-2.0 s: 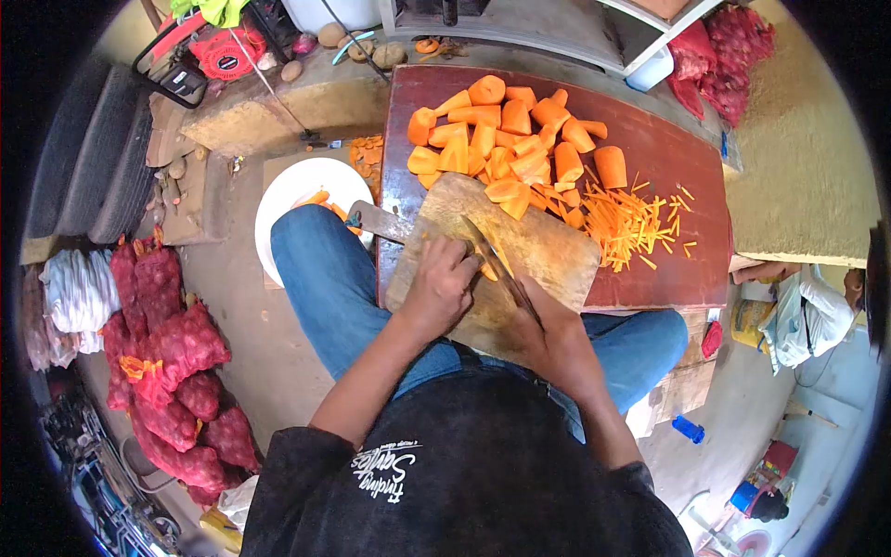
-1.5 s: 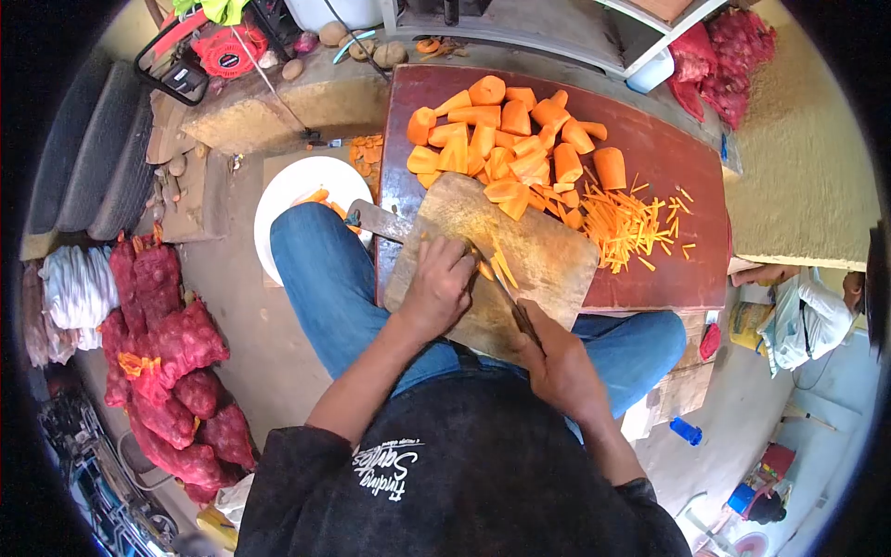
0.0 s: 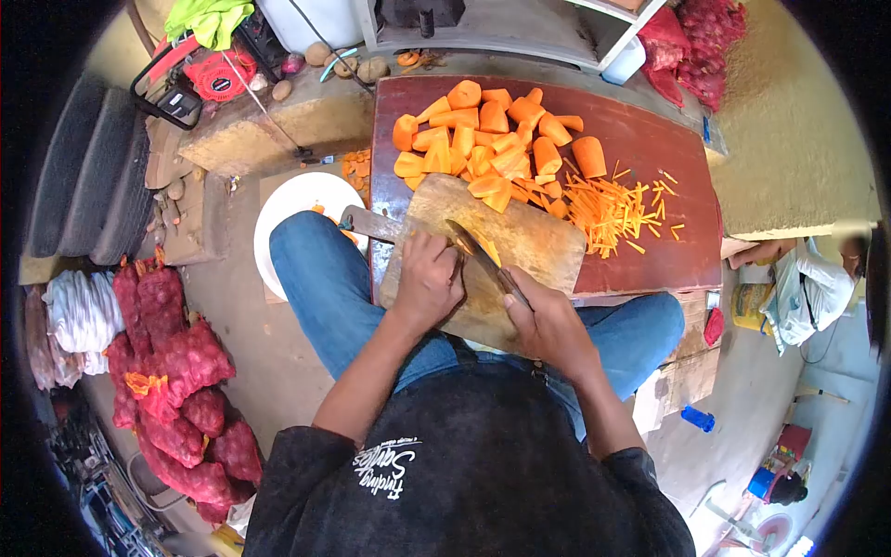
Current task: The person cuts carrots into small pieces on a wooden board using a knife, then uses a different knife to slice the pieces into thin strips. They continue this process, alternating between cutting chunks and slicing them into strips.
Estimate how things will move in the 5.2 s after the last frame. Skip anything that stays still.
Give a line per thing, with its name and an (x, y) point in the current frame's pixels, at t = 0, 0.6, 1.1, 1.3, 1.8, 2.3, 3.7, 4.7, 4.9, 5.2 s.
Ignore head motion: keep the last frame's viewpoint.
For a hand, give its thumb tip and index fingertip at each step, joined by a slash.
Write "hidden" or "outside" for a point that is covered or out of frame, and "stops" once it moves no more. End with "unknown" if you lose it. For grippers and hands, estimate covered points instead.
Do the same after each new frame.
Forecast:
kitchen knife with striped blade: (486, 262) (493, 287) (617, 235) (604, 245) (610, 265) (591, 268) (564, 285) (541, 280) (531, 269) (534, 274)
left hand: (455, 268)/(454, 260) (449, 250)/(451, 246) (475, 254)/(472, 251) (546, 224)/(543, 216) (541, 192)/(542, 182) (549, 204)/(553, 184) (503, 209)/(502, 199) (495, 260)/(499, 227) (491, 281)/(499, 230) (473, 274)/(493, 233)
right hand: (510, 304)/(506, 272) (514, 330)/(515, 297) (620, 266)/(626, 243) (606, 288)/(611, 264) (608, 307)/(614, 282) (589, 308)/(596, 282) (572, 326)/(574, 300) (549, 320)/(554, 289) (541, 312)/(543, 277) (543, 316)/(548, 283)

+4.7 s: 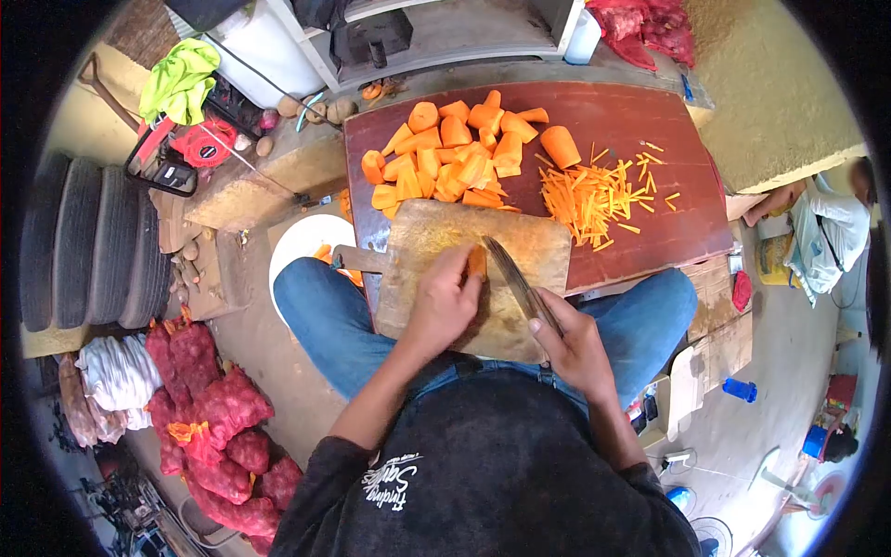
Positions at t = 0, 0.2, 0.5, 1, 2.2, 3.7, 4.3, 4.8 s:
kitchen knife with striped blade: (519, 284) (505, 275) (512, 280) (504, 274) (484, 275) (462, 263) (470, 287) (458, 277)
left hand: (473, 273)/(470, 240) (476, 293)/(471, 243) (458, 289)/(467, 247) (468, 298)/(471, 270) (469, 294)/(471, 277) (460, 296)/(463, 278) (454, 298)/(458, 277) (452, 301)/(456, 279)
right hand: (533, 323)/(535, 291) (521, 317)/(519, 281) (526, 320)/(528, 285) (518, 317)/(520, 282) (506, 317)/(498, 279) (478, 301)/(474, 265) (487, 327)/(484, 294) (475, 314)/(470, 281)

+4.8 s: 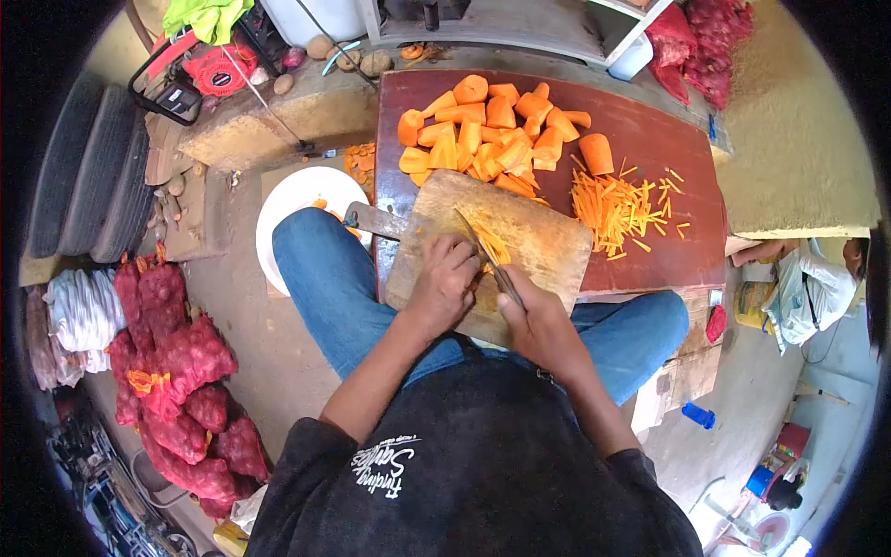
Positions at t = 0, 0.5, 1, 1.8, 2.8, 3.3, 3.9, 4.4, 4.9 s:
kitchen knife with striped blade: (490, 260) (495, 265) (496, 271) (503, 283) (513, 272) (529, 311) (516, 295) (505, 275) (511, 302)
small carrot piece: hidden hidden hidden (466, 285) (491, 271) stops
left hand: (469, 282)/(479, 261) (469, 280)/(476, 263) (472, 282)/(476, 266) (459, 264)/(457, 249) (493, 284)/(488, 260) (480, 291)/(490, 274) (478, 289)/(484, 277) stops
right hand: (501, 301)/(501, 266) (510, 308)/(507, 279) (509, 312)/(507, 282) (524, 323)/(522, 297) (527, 315)/(524, 286) (538, 357)/(544, 323) (525, 334)/(524, 306) (519, 317)/(517, 286) (524, 341)/(522, 312)

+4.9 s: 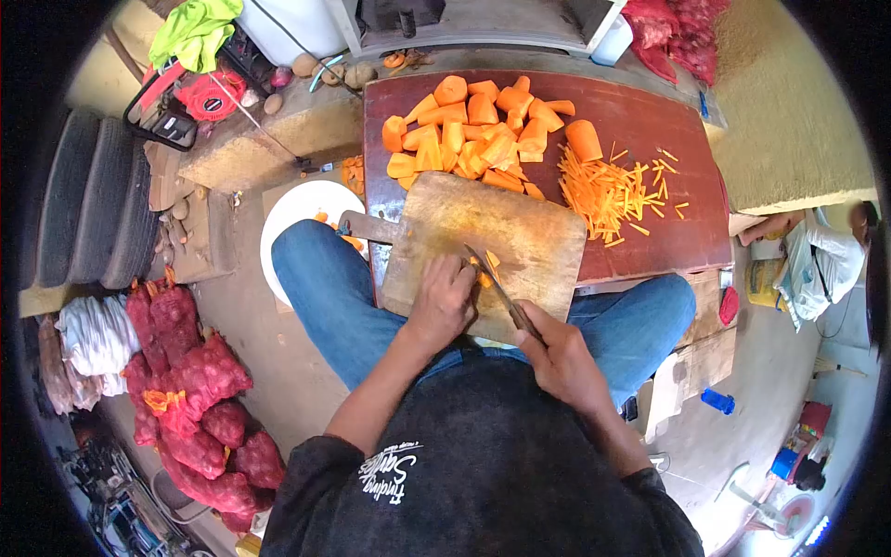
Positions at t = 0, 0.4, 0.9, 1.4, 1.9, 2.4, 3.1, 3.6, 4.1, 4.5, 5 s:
kitchen knife with striped blade: (503, 295) (498, 294) (489, 282) (499, 288) (542, 261) (589, 227) (611, 233) (546, 280) (545, 288) (532, 270) (595, 250)
thick peeled carrot chunk: (533, 135) (533, 135) (533, 135) (533, 135) (533, 135) (533, 135) (533, 135) (534, 146) (534, 161) (481, 261) (491, 267)
left hand: (468, 290)/(473, 275) (466, 289)/(468, 276) (466, 289)/(465, 281) (469, 283)/(469, 274) (463, 272)/(463, 267) (534, 243)/(535, 234) (558, 201)/(560, 185) (546, 144)/(547, 125) (535, 175)/(538, 142) (488, 282)/(478, 262) (591, 205)/(598, 178)
right hand: (519, 333)/(515, 304) (512, 334)/(509, 302) (506, 320)/(503, 291) (515, 327)/(512, 295) (562, 282)/(551, 267) (607, 250)/(594, 232) (617, 263)/(611, 241) (551, 333)/(560, 290) (548, 338)/(556, 298) (547, 326)/(555, 281) (595, 283)/(597, 253)

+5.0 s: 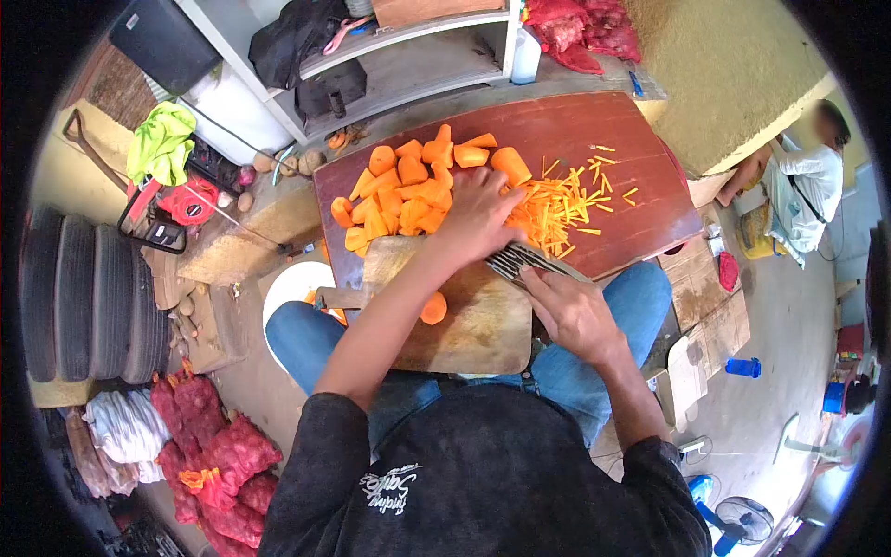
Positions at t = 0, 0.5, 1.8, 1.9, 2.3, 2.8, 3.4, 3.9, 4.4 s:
kitchen knife with striped blade: (526, 267) (507, 266) (491, 312) (472, 325) (451, 335) (435, 315) (445, 330) (433, 310) (446, 331)
left hand: (521, 227)/(519, 199) (464, 266)/(452, 245) (434, 331)/(423, 309) (433, 331)/(424, 313) (430, 336)/(425, 317) stops
right hand: (537, 298)/(528, 270) (524, 304)/(516, 275) (516, 352)/(511, 315) (497, 367)/(492, 326) (482, 390)/(476, 343) (466, 360)/(452, 319) (482, 376)/(470, 332) (466, 349)/(453, 311) (484, 377)/(472, 333)

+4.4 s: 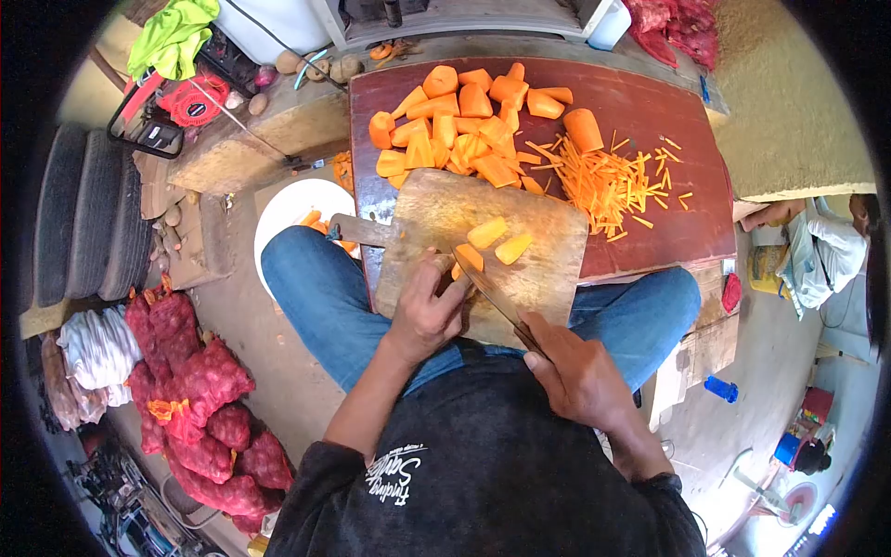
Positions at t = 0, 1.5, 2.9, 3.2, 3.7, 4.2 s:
kitchen knife with striped blade: (498, 301) (493, 299) (492, 309) (477, 291) (488, 262) (513, 243)
left hand: (459, 296)/(471, 274) (459, 296)/(469, 273) (457, 297)/(464, 279) (460, 299)/(465, 281) (456, 291)/(460, 275) (496, 291)/(501, 260)
right hand: (531, 361)/(528, 310) (517, 347)/(512, 300) (519, 361)/(515, 311) (504, 342)/(499, 295) (516, 306)/(510, 264) (532, 285)/(527, 247)

